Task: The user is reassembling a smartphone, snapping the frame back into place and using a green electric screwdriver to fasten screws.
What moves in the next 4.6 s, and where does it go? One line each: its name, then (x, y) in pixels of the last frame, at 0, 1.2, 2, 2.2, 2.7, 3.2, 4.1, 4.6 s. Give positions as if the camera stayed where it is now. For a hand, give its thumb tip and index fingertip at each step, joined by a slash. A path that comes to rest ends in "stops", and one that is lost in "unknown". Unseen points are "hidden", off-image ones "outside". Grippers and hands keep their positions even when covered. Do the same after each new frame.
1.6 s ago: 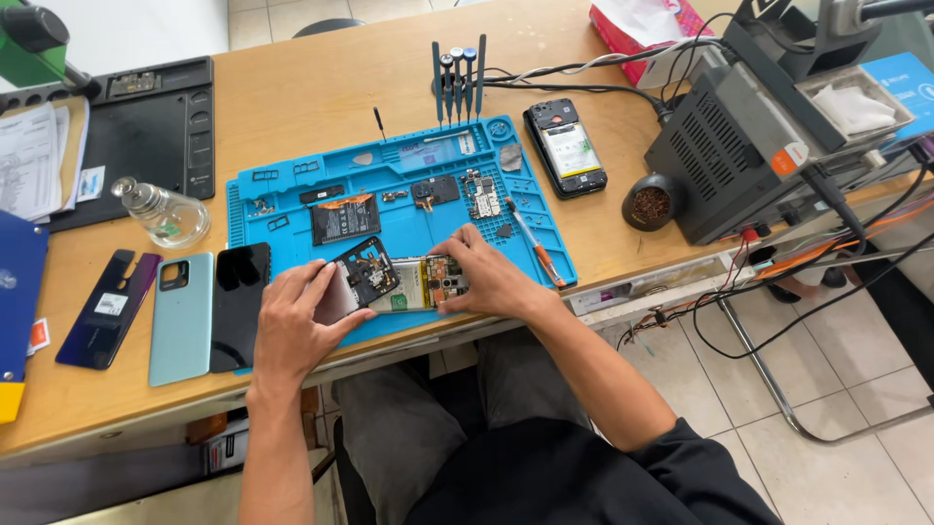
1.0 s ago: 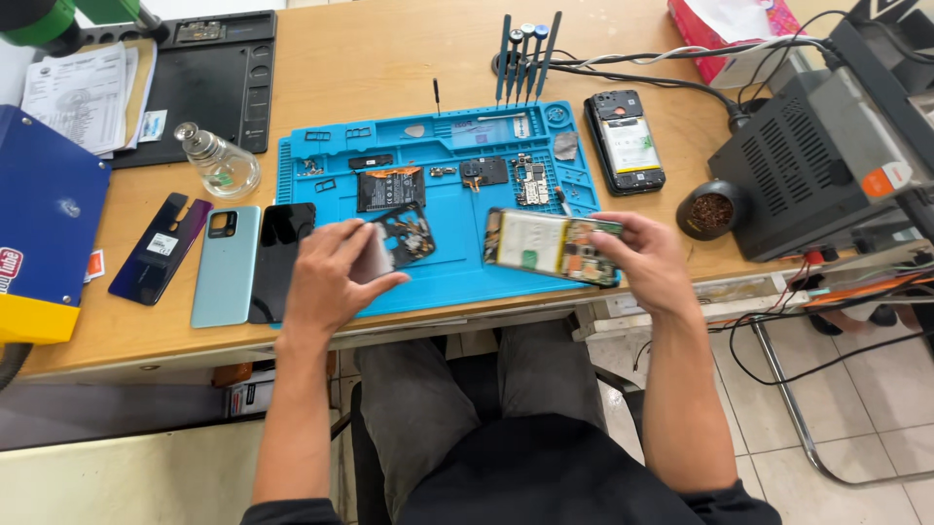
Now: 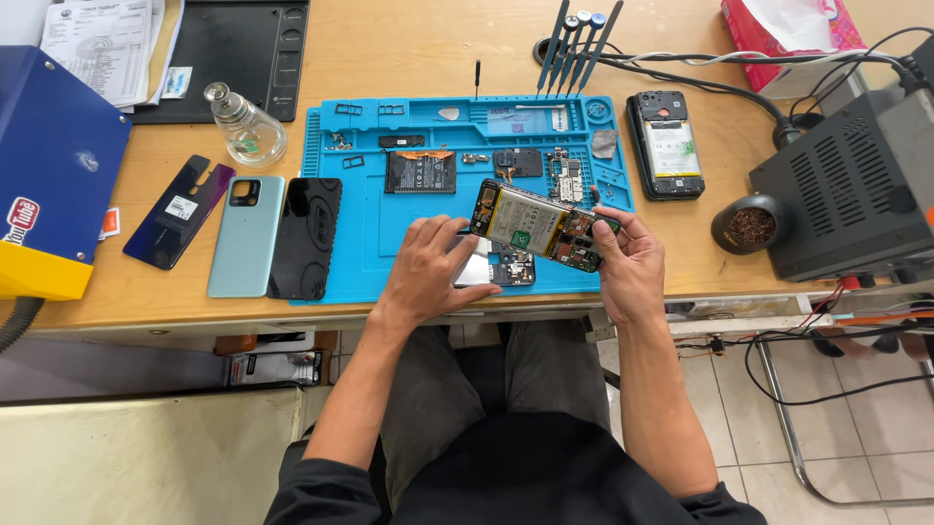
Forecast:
smartphone body with screen and battery: (540, 226) (472, 243) (471, 244) (473, 246) (478, 250) (484, 255) (493, 267) (505, 325)
left hand: (502, 298)/(477, 249) (425, 263)/(426, 256) (426, 259)/(426, 257) (441, 269)/(435, 256) (461, 281)/(455, 245) (467, 294)/(456, 250) (481, 321)/(463, 263) (502, 339)/(472, 308)
right hand: (601, 230)/(598, 217) (528, 261)/(523, 253) (523, 268)/(519, 262) (523, 272)/(516, 264) (516, 289)/(517, 260) (507, 289)/(516, 247) (534, 243)/(542, 235) (565, 288)/(557, 303)

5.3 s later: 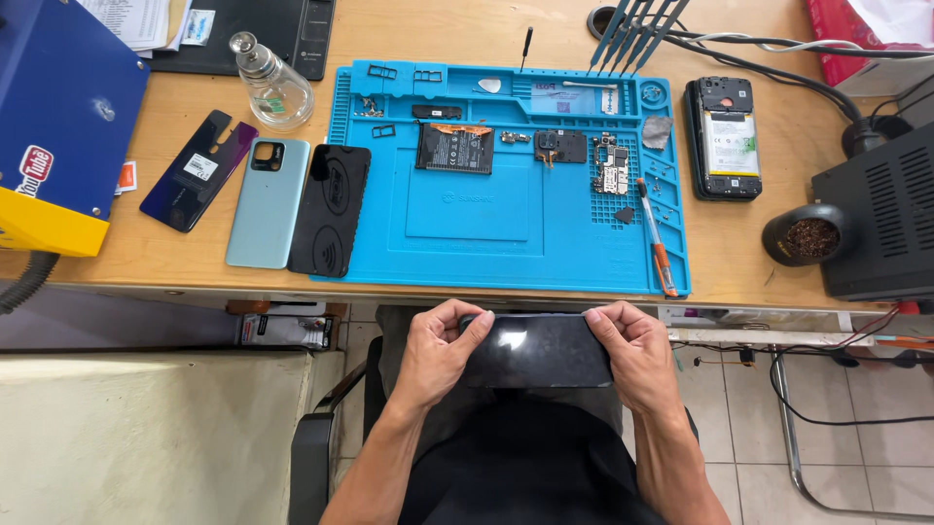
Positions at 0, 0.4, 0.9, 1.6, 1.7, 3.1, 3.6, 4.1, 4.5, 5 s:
smartphone body with screen and battery: (534, 350) (536, 368) (529, 384) (526, 365) (528, 369) (538, 382) (541, 380) (547, 347) (510, 322) (532, 256)
black phone rear frame: hidden hidden hidden hidden hidden (539, 359) (542, 366) (548, 336) (512, 313) (534, 253)
left hand: (489, 324)/(488, 323) (520, 351)/(529, 342) (543, 359)/(553, 345) (518, 347)/(519, 329) (516, 356)/(517, 338) (526, 385)/(527, 365) (536, 402)/(534, 378) (518, 369)/(509, 347) (491, 341)/(483, 331) (509, 269)/(503, 241)
right hand: (596, 319)/(592, 329) (585, 326)/(585, 336) (564, 313)/(562, 327) (580, 326)/(572, 342) (581, 330)/(574, 344) (548, 346)/(544, 327) (556, 368)/(551, 358) (589, 349)/(592, 340) (551, 355)/(560, 343) (571, 268)/(571, 260)

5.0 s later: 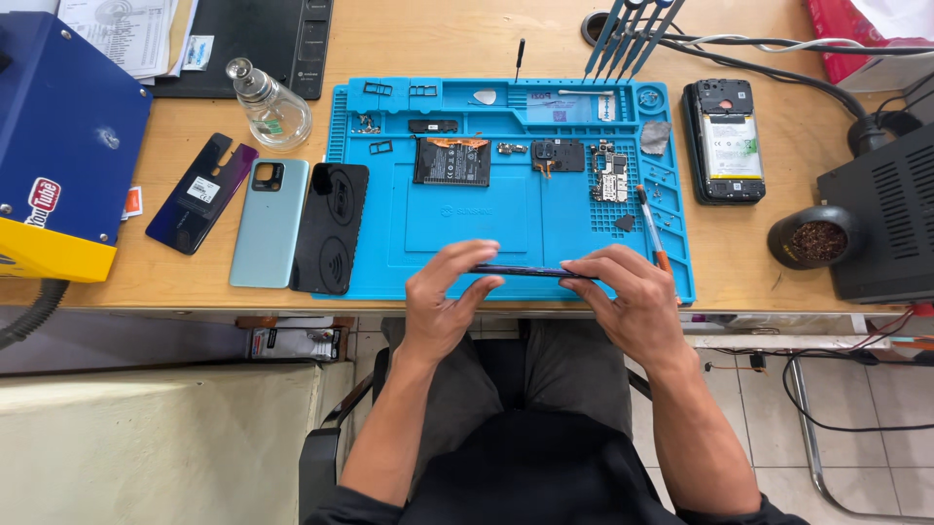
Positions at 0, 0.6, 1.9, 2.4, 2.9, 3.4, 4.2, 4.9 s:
smartphone body with screen and battery: (528, 271) (549, 268) (533, 261) (553, 266) (552, 266) (552, 264) (574, 267) (550, 265)
black phone rear frame: (528, 270) (549, 267) (533, 261) (553, 266) (552, 265) (552, 262) (586, 266) (599, 265)
left hand: (506, 285)/(498, 257) (505, 279)/(502, 270) (523, 269)/(536, 265) (521, 274)/(534, 271) (524, 273)/(534, 267) (527, 270)/(536, 267) (565, 273)/(583, 271) (565, 272)/(593, 267)
right hand: (568, 282)/(568, 275) (603, 280)/(609, 268) (539, 269)/(545, 268) (621, 279)/(625, 268) (617, 274)/(618, 267) (604, 271)/(609, 265) (598, 270)/(603, 267) (611, 276)/(616, 269)

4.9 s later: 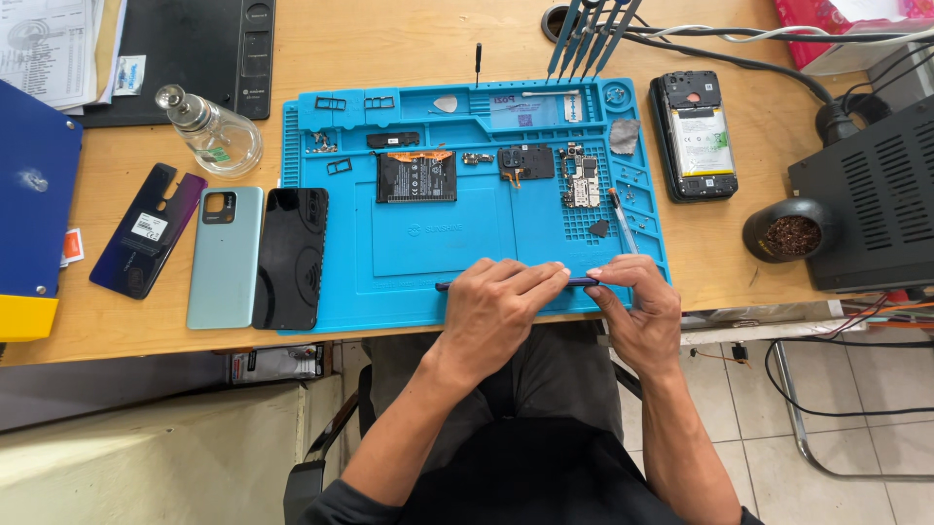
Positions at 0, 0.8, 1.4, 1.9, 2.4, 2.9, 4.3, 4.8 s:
smartphone body with screen and battery: (525, 284) (520, 274) (547, 278) (534, 288) (514, 280) (513, 273) (504, 272) (504, 272)
black phone rear frame: (575, 281) (520, 274) (547, 278) (534, 288) (514, 280) (513, 270) (504, 272) (504, 272)
left hand: (540, 293)/(569, 286) (571, 280)/(575, 281) (534, 291)/(522, 279) (550, 301)/(549, 283) (527, 294)/(523, 279) (473, 286)/(477, 261) (465, 321)/(455, 302) (518, 352)/(481, 289)
right hand: (588, 290)/(593, 282) (586, 289)/(596, 279) (584, 302)/(595, 268) (565, 301)/(572, 277) (524, 298)/(537, 268) (538, 285)/(541, 270) (573, 303)/(562, 298) (568, 308)/(563, 301)

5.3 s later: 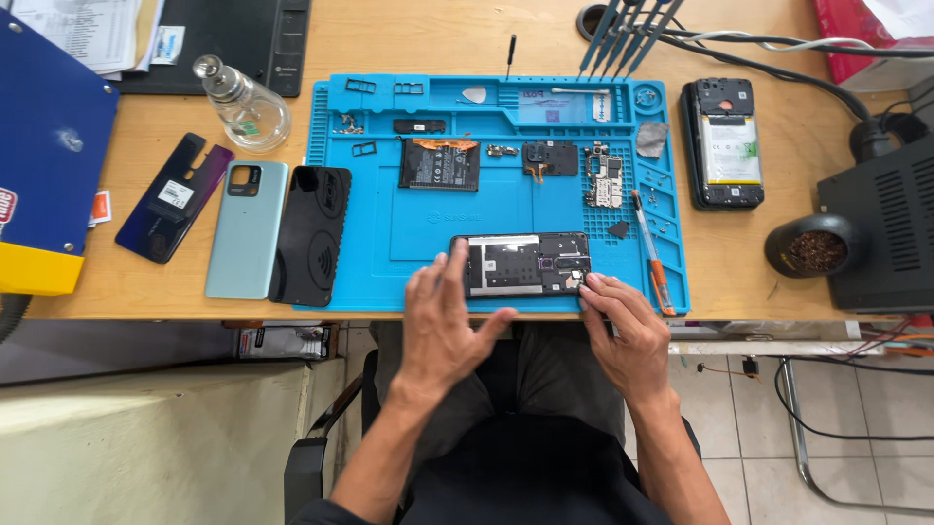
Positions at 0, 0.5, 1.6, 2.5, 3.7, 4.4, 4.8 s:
left hand: (519, 326)/(464, 250) (491, 321)/(472, 264) (447, 286)/(466, 257) (450, 301)/(468, 259) (546, 310)/(581, 281) (551, 304)/(556, 276) (550, 295)/(541, 279)
right hand: (582, 304)/(579, 298) (574, 310)/(575, 297) (457, 319)/(467, 259) (556, 324)/(575, 281) (559, 322)/(581, 285) (572, 298)/(587, 270) (471, 168)/(467, 159)

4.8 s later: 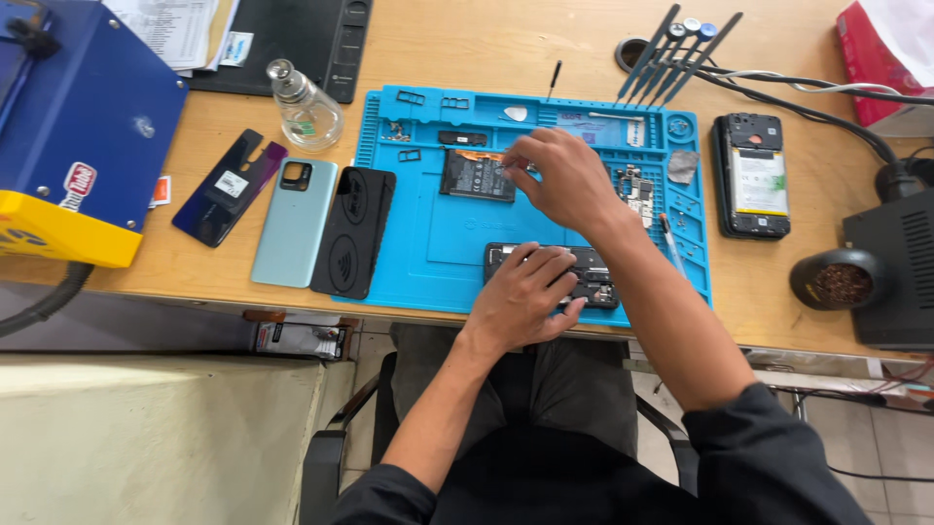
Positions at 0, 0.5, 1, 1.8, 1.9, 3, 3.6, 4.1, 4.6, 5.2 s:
small black pry pick: (649, 248) (649, 248) (649, 247) (631, 276) (617, 278) (594, 295) (613, 292) (620, 295) (608, 298) (606, 287)
left hand: (581, 306)/(573, 290) (582, 304)/(571, 287) (586, 305)/(574, 284) (580, 309)/(580, 287) (580, 297)/(583, 279) (589, 295)/(586, 302) (584, 289)/(585, 273) (594, 309)/(587, 300) (597, 311)/(598, 300) (597, 314)/(595, 301)
right hand: (513, 180)/(510, 171) (517, 132)/(510, 123) (658, 270)/(651, 256) (638, 286)/(637, 279) (628, 288)/(629, 281) (601, 304)/(605, 295) (620, 304)/(623, 293) (628, 305)/(627, 297) (612, 310)/(616, 291) (612, 298)/(616, 291)

